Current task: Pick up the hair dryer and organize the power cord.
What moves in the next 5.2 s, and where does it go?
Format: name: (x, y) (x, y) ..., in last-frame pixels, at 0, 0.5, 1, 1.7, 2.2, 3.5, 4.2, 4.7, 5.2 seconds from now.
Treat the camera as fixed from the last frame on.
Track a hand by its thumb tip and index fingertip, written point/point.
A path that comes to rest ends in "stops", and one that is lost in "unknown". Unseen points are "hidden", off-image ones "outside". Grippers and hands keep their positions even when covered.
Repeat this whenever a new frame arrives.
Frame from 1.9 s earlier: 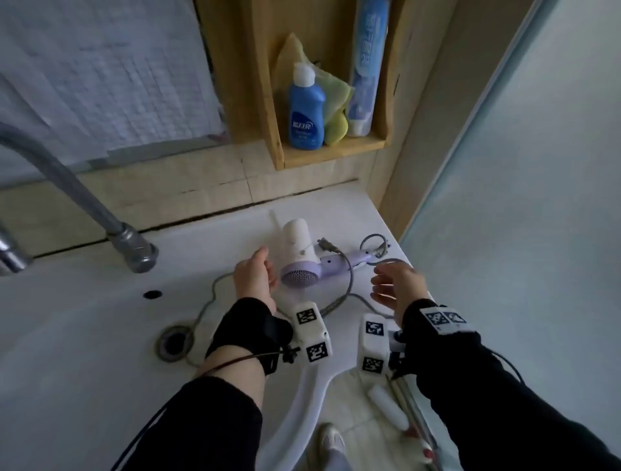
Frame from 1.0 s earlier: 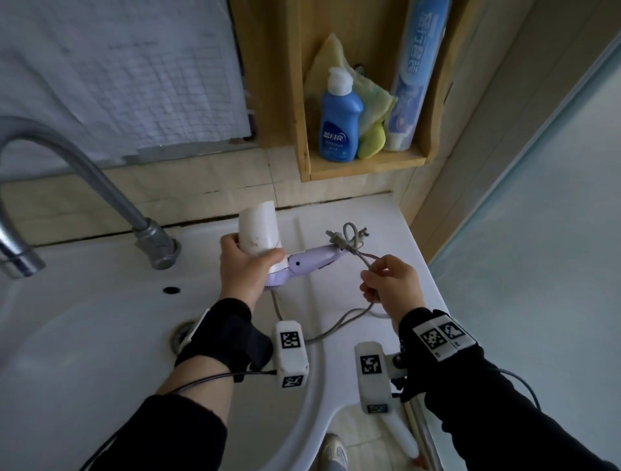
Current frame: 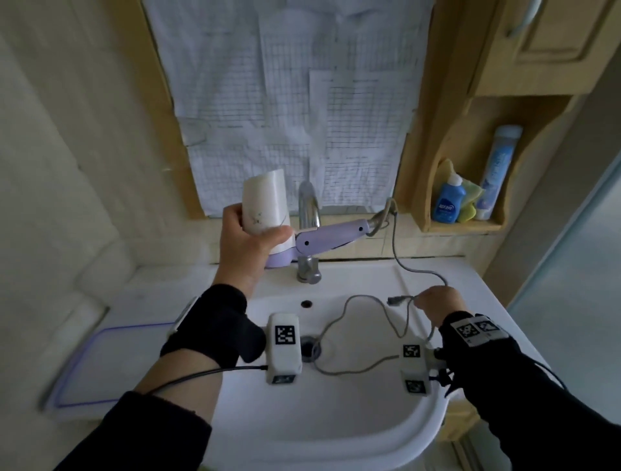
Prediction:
white and purple hair dryer with cord: (281, 231) (190, 237) (192, 240) (211, 244) (238, 255) (254, 257) (226, 307) (217, 312) (201, 326)
left hand: (289, 228)/(261, 206) (192, 232)/(166, 211) (191, 232)/(166, 217) (198, 243)/(201, 215) (239, 245)/(207, 238) (256, 278)/(232, 219) (217, 331)/(209, 268) (205, 339)/(196, 275) (194, 348)/(182, 285)
right hand: (419, 298)/(417, 304) (345, 252)/(357, 249) (316, 247)/(308, 248) (313, 211)/(314, 231) (275, 306)/(274, 304) (279, 247)/(306, 237) (286, 280)/(296, 283) (266, 284)/(296, 264) (306, 303)/(314, 306)

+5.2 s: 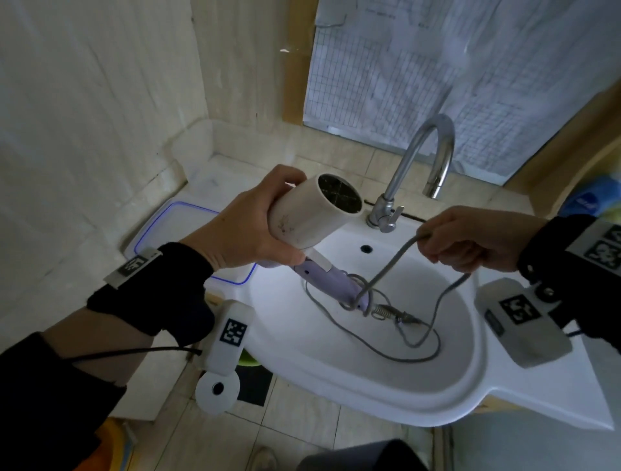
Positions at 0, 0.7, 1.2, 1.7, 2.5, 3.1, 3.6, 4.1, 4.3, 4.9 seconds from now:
white and purple hair dryer with cord: (310, 235) (319, 260) (316, 225) (316, 219) (335, 269) (313, 250) (313, 225) (317, 231) (325, 241) (326, 258)
left hand: (307, 256)/(310, 186) (315, 269)/(327, 218) (328, 221)/(296, 202) (332, 231)/(298, 182) (333, 293)/(336, 230) (304, 256)/(319, 205) (322, 230)/(298, 198) (333, 245)/(298, 194) (344, 264)/(316, 210) (322, 284)/(324, 224)
right hand: (421, 253)/(437, 260) (378, 233)/(360, 250) (323, 305)/(329, 305) (340, 303)/(335, 308) (377, 281)/(378, 280) (393, 262)/(389, 268) (337, 269)/(330, 281) (321, 286)/(339, 303) (331, 294)/(335, 303) (374, 274)/(372, 280)

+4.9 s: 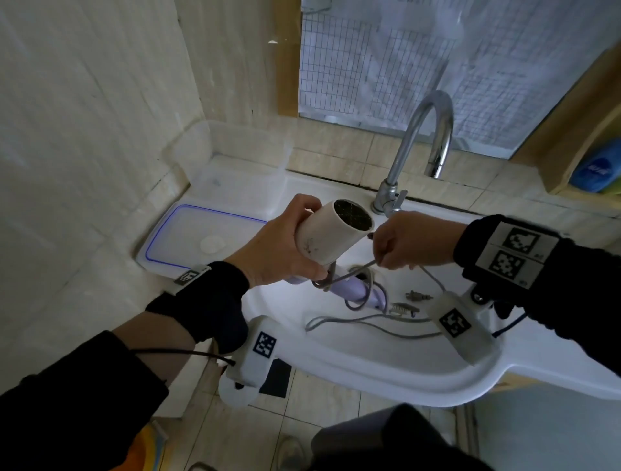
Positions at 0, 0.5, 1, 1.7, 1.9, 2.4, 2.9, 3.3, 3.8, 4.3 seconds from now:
white and purple hair dryer with cord: (330, 248) (305, 247) (310, 210) (334, 209) (344, 220) (355, 227) (350, 256) (336, 231) (328, 207) (345, 214)
left hand: (328, 274)/(325, 214) (300, 264)/(307, 205) (307, 218)/(299, 177) (349, 232)/(321, 171) (353, 244)/(332, 185) (359, 256)/(348, 195) (354, 280)/(364, 219) (335, 236)/(342, 191) (350, 213)/(310, 180) (357, 233)/(335, 183)
right hand: (380, 260)/(378, 266) (427, 217)/(420, 220) (378, 243)/(379, 255) (337, 297)/(343, 306) (354, 305)/(343, 298) (383, 270)/(376, 273) (420, 259)/(434, 260) (424, 226)/(416, 230) (370, 282)/(373, 288) (380, 275)/(378, 280)

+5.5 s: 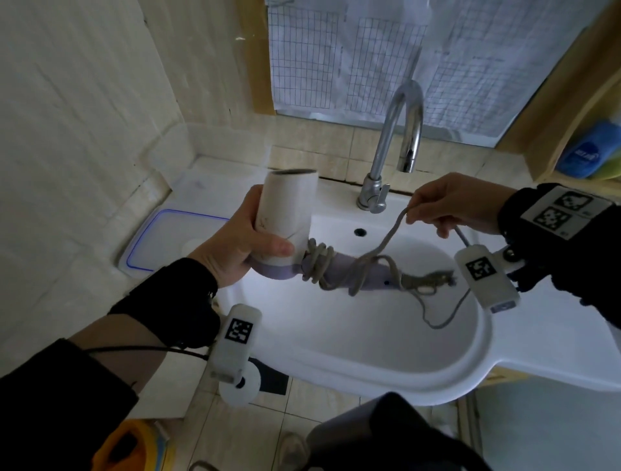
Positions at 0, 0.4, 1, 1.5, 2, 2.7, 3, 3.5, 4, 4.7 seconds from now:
white and purple hair dryer with cord: (296, 243) (313, 226) (314, 211) (326, 247) (310, 245) (304, 220) (292, 199) (309, 233) (324, 255) (289, 230)
left hand: (293, 253)/(294, 195) (312, 230)/(306, 196) (330, 224)/(294, 178) (328, 273)/(315, 217) (309, 265)/(311, 206) (299, 229)/(310, 200) (303, 201)/(272, 180) (315, 257)/(289, 202) (323, 284)/(318, 221) (279, 239)/(288, 197)
right hand: (407, 218)/(409, 226) (370, 249)/(377, 263) (328, 280)/(352, 294) (361, 284)/(357, 286) (369, 258)/(370, 255) (358, 241)/(348, 221) (329, 284)/(327, 295) (342, 285)/(349, 297) (374, 278)/(377, 278) (386, 241)/(379, 234)

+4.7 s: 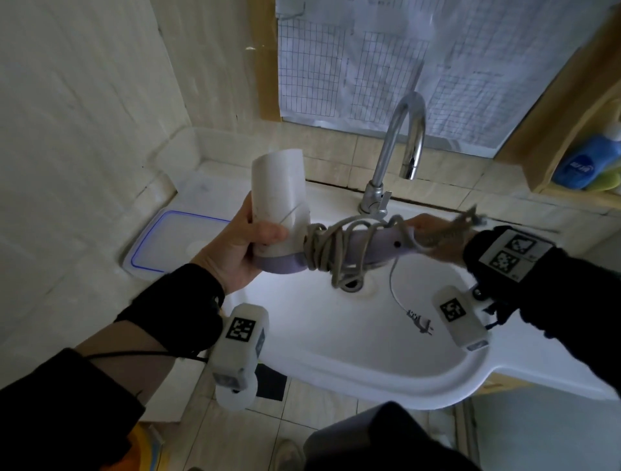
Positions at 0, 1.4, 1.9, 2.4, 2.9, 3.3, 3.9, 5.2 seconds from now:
white and purple hair dryer with cord: (295, 231) (321, 258) (303, 271) (310, 229) (305, 223) (306, 233) (304, 241) (215, 203)
left hand: (286, 239)/(295, 199) (319, 283)/(314, 225) (296, 284)/(308, 232) (310, 234)/(304, 200) (320, 235)/(287, 194) (317, 247)/(287, 203) (317, 258)/(290, 209) (223, 206)/(204, 174)
right hand: (388, 245)/(382, 237) (388, 265)/(382, 269) (387, 244)/(390, 242) (360, 264)/(364, 278) (333, 293)/(341, 298) (359, 290)/(354, 297) (377, 294)/(357, 288) (266, 244)/(260, 212)

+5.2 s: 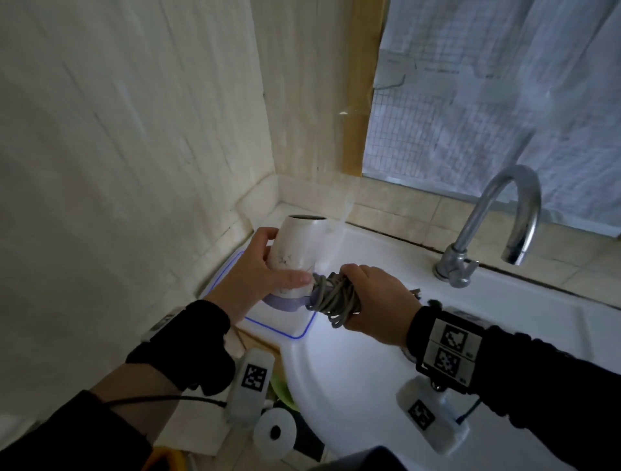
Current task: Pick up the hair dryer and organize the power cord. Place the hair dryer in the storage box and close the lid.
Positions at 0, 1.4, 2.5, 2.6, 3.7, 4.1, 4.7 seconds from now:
white and purple hair dryer with cord: (299, 267) (280, 181) (278, 204) (277, 203) (269, 207) stops
clear box lid with blue rim: (267, 313) (267, 313) (267, 313) (267, 313) (235, 263) (250, 277) (232, 241)
left hand: (310, 278)/(292, 238) (272, 192)/(269, 196) (270, 205)/(270, 213) (270, 202)/(271, 209) (218, 259)/(218, 265) (223, 276)/(220, 281) (210, 225)/(211, 230)
right hand: (341, 312)/(338, 276) (299, 211)/(304, 200) (290, 233)/(297, 222) (291, 229)/(299, 221) (343, 280)/(338, 281) (324, 297)/(318, 297) (336, 253)/(335, 254)

